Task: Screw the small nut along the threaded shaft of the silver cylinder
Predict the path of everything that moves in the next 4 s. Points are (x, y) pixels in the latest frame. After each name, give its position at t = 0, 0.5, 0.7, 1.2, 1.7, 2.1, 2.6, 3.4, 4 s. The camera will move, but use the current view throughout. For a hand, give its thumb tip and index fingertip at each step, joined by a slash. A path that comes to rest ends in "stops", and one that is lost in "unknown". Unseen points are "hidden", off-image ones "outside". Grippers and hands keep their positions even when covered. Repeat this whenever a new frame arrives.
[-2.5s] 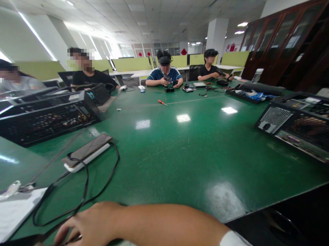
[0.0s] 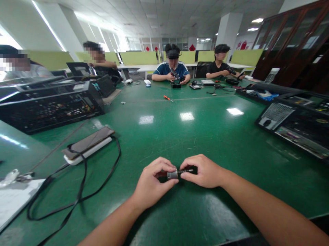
silver cylinder with shaft: (173, 175) (172, 174) (172, 175) (171, 174) (170, 174) (169, 173) stops
small black coil spring: (186, 172) (185, 171) (185, 170) (185, 170) (185, 169) (186, 168) (187, 167) (190, 165) (191, 164)
left hand: (177, 180)/(175, 175) (177, 180)/(174, 175) (176, 179)/(174, 174) (176, 179)/(173, 174) (175, 178)/(173, 174) (174, 177)/(171, 173) stops
right hand: (182, 177)/(180, 174) (183, 176)/(182, 174) (183, 176)/(182, 174) (184, 175)/(183, 173) (184, 174)/(184, 173) (185, 173)/(184, 172) (186, 172)/(185, 171) (188, 170)/(187, 169) (189, 169)/(189, 169)

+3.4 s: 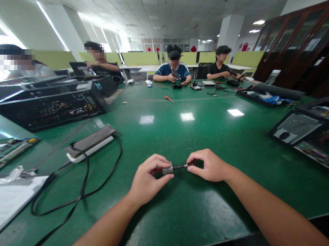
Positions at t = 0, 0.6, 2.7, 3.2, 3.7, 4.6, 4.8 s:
silver cylinder with shaft: (168, 170) (168, 170) hidden hidden (146, 226) (174, 169) (174, 171)
small black coil spring: (190, 164) (191, 163) hidden hidden (164, 227) (184, 167) (185, 169)

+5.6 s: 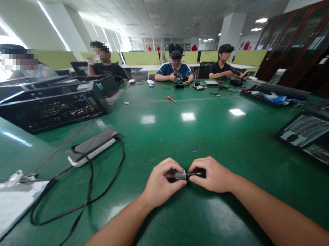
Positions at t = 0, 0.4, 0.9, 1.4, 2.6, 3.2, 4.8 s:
silver cylinder with shaft: (180, 176) (179, 175) (179, 174) (178, 173) (176, 172) (175, 171) (174, 169)
small black coil spring: (193, 174) (192, 173) (193, 172) (194, 171) (196, 169) (196, 168) (199, 166)
left hand: (186, 182)/(183, 175) (185, 181)/(182, 174) (184, 180)/(181, 174) (183, 179)/(180, 173) (181, 177)/(179, 171) (180, 176)/(178, 170) (180, 175)/(177, 169)
right hand: (191, 179)/(190, 178) (191, 178)/(191, 177) (192, 177)/(191, 175) (192, 175)/(193, 175) (194, 174)/(194, 173) (193, 173)/(193, 172) (197, 171)/(196, 169)

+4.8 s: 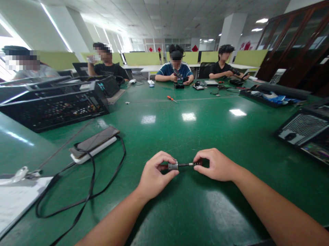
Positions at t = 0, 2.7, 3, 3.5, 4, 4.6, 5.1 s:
silver cylinder with shaft: (173, 166) (152, 228) (184, 172) (181, 172) stops
small black coil spring: (198, 163) (169, 226) (194, 170) (192, 170) (193, 170) stops
left hand: (178, 171)/(176, 166) (157, 234)/(145, 236) (189, 177)/(184, 174) (185, 178)/(178, 178) stops
right hand: (196, 168)/(194, 167) (175, 171)/(165, 172) (193, 165)/(188, 155) (190, 176)/(189, 172) (191, 175)/(190, 172) (193, 175)/(192, 171) (194, 173)/(192, 170)

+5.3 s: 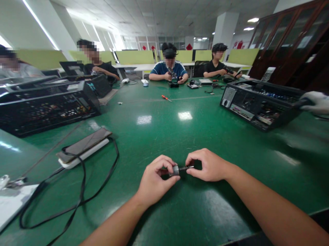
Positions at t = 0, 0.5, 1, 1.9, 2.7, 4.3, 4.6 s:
small black coil spring: (189, 167) (189, 167) (191, 164) (193, 162) (194, 160) hidden hidden
right hand: (188, 172)/(187, 169) (189, 171)/(188, 169) (190, 169)/(189, 167) (192, 166)/(190, 164) (193, 165)/(191, 163) unknown

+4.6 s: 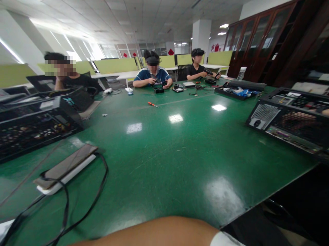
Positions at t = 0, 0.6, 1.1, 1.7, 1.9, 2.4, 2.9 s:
silver cylinder with shaft: hidden (159, 213) (161, 171) (161, 170) (161, 170) (160, 170) (159, 167)
small black coil spring: hidden (173, 212) (170, 169) (171, 167) (171, 166) (171, 166) (170, 164)

